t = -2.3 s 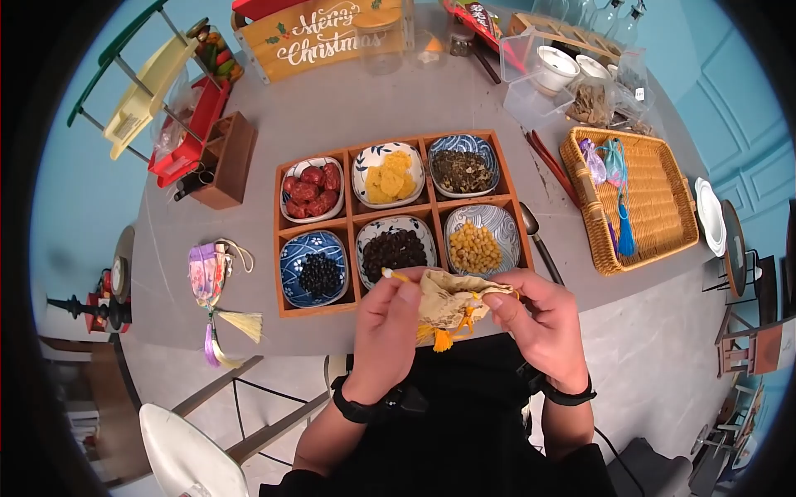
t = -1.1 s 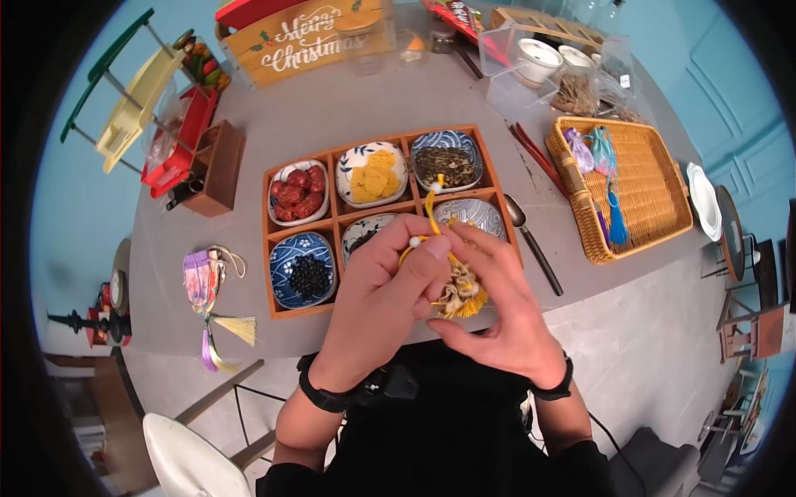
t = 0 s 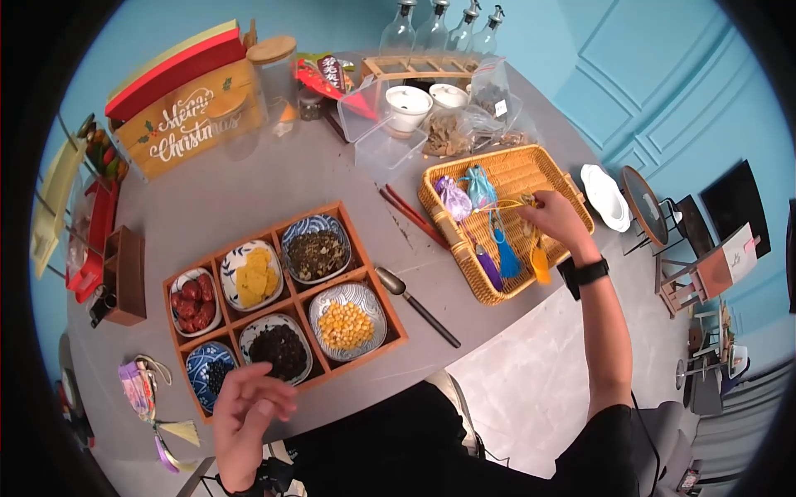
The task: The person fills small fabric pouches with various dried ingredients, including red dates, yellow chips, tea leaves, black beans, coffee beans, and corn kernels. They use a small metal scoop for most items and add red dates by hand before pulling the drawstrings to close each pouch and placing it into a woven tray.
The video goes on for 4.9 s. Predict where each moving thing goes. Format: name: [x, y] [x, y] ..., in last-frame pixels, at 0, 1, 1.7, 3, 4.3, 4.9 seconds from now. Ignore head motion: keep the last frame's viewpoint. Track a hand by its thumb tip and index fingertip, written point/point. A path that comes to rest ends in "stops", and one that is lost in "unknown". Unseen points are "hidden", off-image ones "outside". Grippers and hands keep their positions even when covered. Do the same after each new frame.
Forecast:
gold pouch with yellow tassel: [531, 216] [502, 187] stops
purple and pink pouch: [137, 388] [137, 388] [143, 384] [251, 466] [292, 463] [294, 448]
left hand: [268, 402]/[262, 364] [157, 435]/[173, 438] [141, 402]/[136, 401] [247, 475]/[239, 472] [240, 480]/[231, 471] [284, 481]/[270, 473]
right hand: [522, 209]/[531, 206] [537, 244]/[529, 236] [443, 348]/[434, 347] outside/[250, 475] [331, 466]/[310, 467] [323, 453]/[319, 449]

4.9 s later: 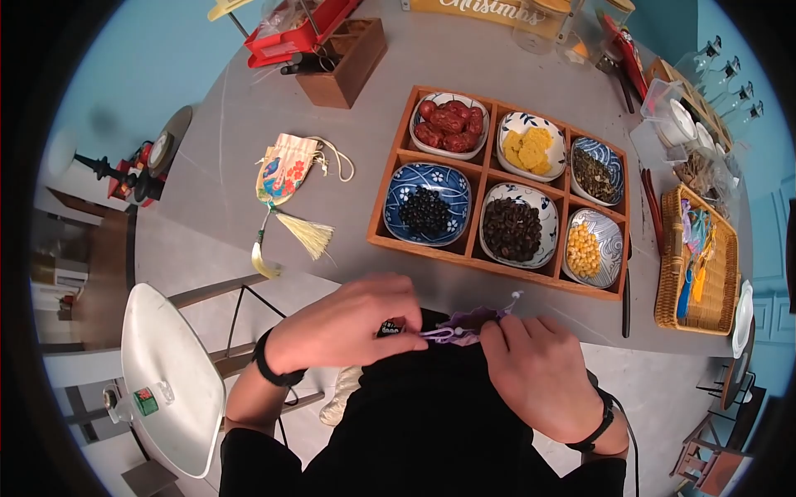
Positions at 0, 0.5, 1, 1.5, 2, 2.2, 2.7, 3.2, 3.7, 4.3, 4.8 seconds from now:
purple and pink pouch: [468, 328] [452, 321] [453, 359] [452, 352] [442, 345] [430, 321] [549, 245] [634, 209] [635, 191] [604, 157] [604, 164]
metal scoop with black handle: [627, 286] [627, 286] [627, 286] [627, 286] [627, 286] [627, 286] [663, 279] [665, 191] [639, 186] [644, 196] [660, 185]
left hand: [420, 356]/[409, 337] [415, 343]/[419, 325] [429, 422]/[464, 301] [427, 388]/[453, 325] [423, 370]/[439, 321] [413, 352]/[422, 298] [506, 293]/[524, 226] [583, 248]/[597, 197] [594, 221]/[592, 188] [564, 203]/[561, 149] [575, 208]/[567, 157]
right hand: [499, 351]/[503, 345] [471, 340]/[469, 320] [479, 366]/[468, 353] [493, 385]/[474, 361] [528, 398]/[510, 347] [631, 313]/[645, 292] [668, 308]/[669, 302] [686, 210]/[685, 201] [655, 195]/[649, 185] [677, 202]/[663, 198] [689, 183]/[679, 181]

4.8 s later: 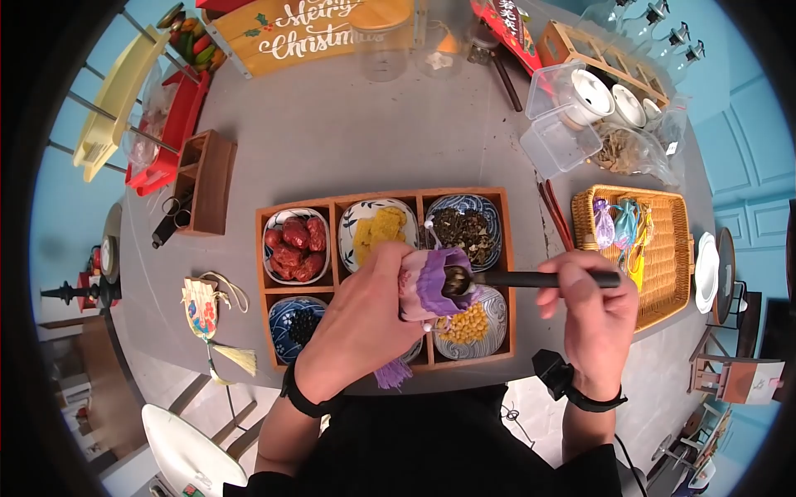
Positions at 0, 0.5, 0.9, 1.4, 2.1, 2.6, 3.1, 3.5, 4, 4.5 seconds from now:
purple and pink pouch: [434, 283] [429, 288] [460, 324] [473, 313] [455, 309] [416, 281] [423, 289] [450, 329] [462, 320] [470, 312]
metal scoop with black handle: [520, 278] [547, 285] [506, 213] [521, 236] [518, 242] [547, 256] [500, 309] [527, 230] [526, 238] [511, 220]
left hand: [425, 315]/[407, 259] [423, 318]/[405, 262] [432, 325]/[435, 296] [444, 323]/[447, 282] [433, 324]/[432, 277] [405, 307]/[388, 259] [420, 320]/[402, 266] [420, 337]/[433, 290] [428, 332]/[440, 295] [437, 325]/[440, 284]
right hand: [564, 269]/[548, 270] [608, 315]/[595, 292] [538, 221]/[531, 208] [546, 247]/[539, 236] [557, 232]/[539, 236] [614, 245]/[591, 248] [541, 340]/[523, 332] [552, 251]/[546, 237] [547, 239]/[545, 231] [539, 227]/[526, 220]

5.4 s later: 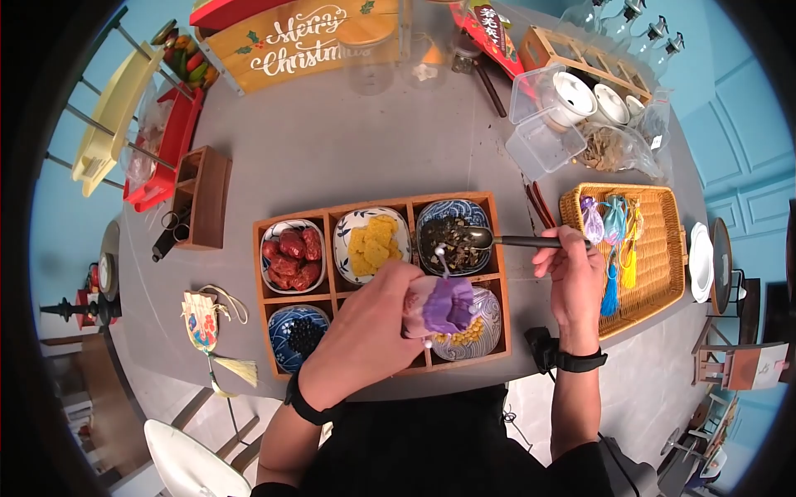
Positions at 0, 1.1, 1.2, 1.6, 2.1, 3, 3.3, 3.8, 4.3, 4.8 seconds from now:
purple and pink pouch: [439, 307] [396, 273] [354, 252] [334, 261] [384, 306] [376, 204] [380, 275] [459, 216] [466, 247] [583, 327]
metal scoop with black handle: [517, 241] [582, 281] [557, 295] [527, 299] stops
left hand: [422, 327]/[416, 282] [402, 313]/[365, 258] [376, 296]/[345, 254] [366, 327]/[324, 274] [408, 395]/[377, 316] [181, 198]/[265, 151] [447, 308]/[440, 287] [588, 218]/[544, 262] [705, 343]/[596, 346] [580, 410]/[578, 301]
right hand: [567, 229]/[544, 233] [614, 327]/[609, 303] [582, 326]/[575, 309] [544, 351]/[549, 330] [425, 344]/[419, 342] [526, 228]/[505, 196] [489, 228]/[451, 164] [421, 316]/[497, 254] [473, 349]/[495, 361] [587, 368]/[600, 363]

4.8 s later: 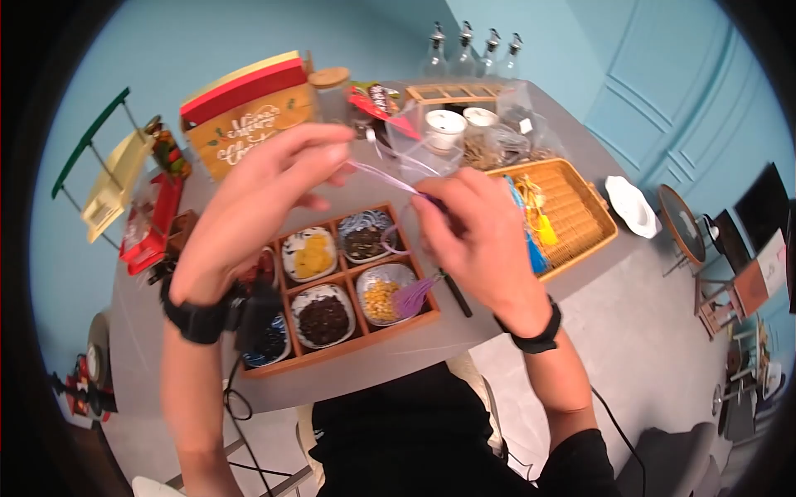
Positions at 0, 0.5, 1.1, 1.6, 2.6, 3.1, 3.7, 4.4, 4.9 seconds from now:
purple and pink pouch: [442, 217] [580, 220] [546, 182] [533, 188] stops
cream pouch with colorful print: [181, 349] [181, 349] [181, 349] [181, 349] [227, 410] [266, 408] [284, 415] [264, 421] [270, 410]
left hand: [337, 144]/[351, 140] [213, 361]/[218, 337] [209, 375]/[216, 362] [173, 382]/[164, 370] [197, 427]/[194, 425] [294, 459]/[264, 392] [310, 447]/[307, 402] [300, 458]/[278, 403] [308, 445]/[275, 384]
right hand: [422, 208]/[426, 197] [576, 205]/[577, 203] [542, 171]/[543, 167] [585, 240]/[581, 234] [276, 440]/[244, 403] [285, 426]/[272, 416] [318, 432]/[304, 426] [309, 243]/[307, 236] [320, 268]/[314, 251]

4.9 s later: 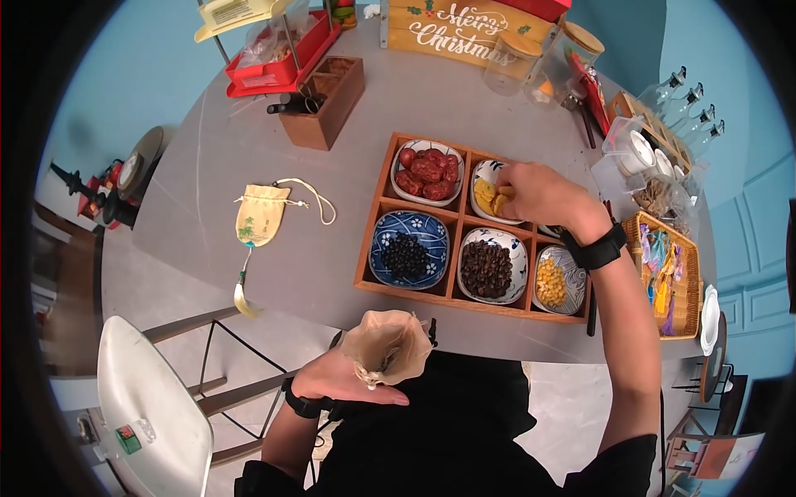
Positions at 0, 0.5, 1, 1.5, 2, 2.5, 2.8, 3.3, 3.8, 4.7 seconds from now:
cream pouch with colorful print: [386, 348] [402, 338] [450, 315] [408, 322] [426, 352] [431, 344] [432, 384] [430, 356] [435, 370] [443, 355]
bunch of yellow chips: [501, 199] [502, 200] [459, 277] [406, 328] [419, 350] hidden hidden hidden hidden hidden
bunch of yellow chips: hidden hidden hidden [490, 193] [502, 184] [428, 344] [430, 377] [428, 355] [430, 358] hidden
bunch of yellow chips: hidden hidden hidden hidden hidden hidden [497, 207] [492, 205] [491, 194] [438, 349]
left hand: [407, 402]/[413, 322] [415, 386]/[421, 312] [455, 369]/[473, 301] [424, 363]/[434, 309] [435, 373]/[450, 331] [445, 378]/[453, 324] [433, 400]/[444, 348] [446, 387]/[456, 350] [437, 378]/[437, 337] [463, 362]/[462, 313]
right hand: [508, 213]/[505, 191] [508, 212]/[512, 194] [479, 282]/[475, 261] [525, 181]/[514, 168] [510, 186]/[503, 176] [473, 335]/[461, 325] [530, 200]/[521, 187] [505, 207]/[506, 200] [502, 194]/[503, 183] [477, 352]/[477, 342]

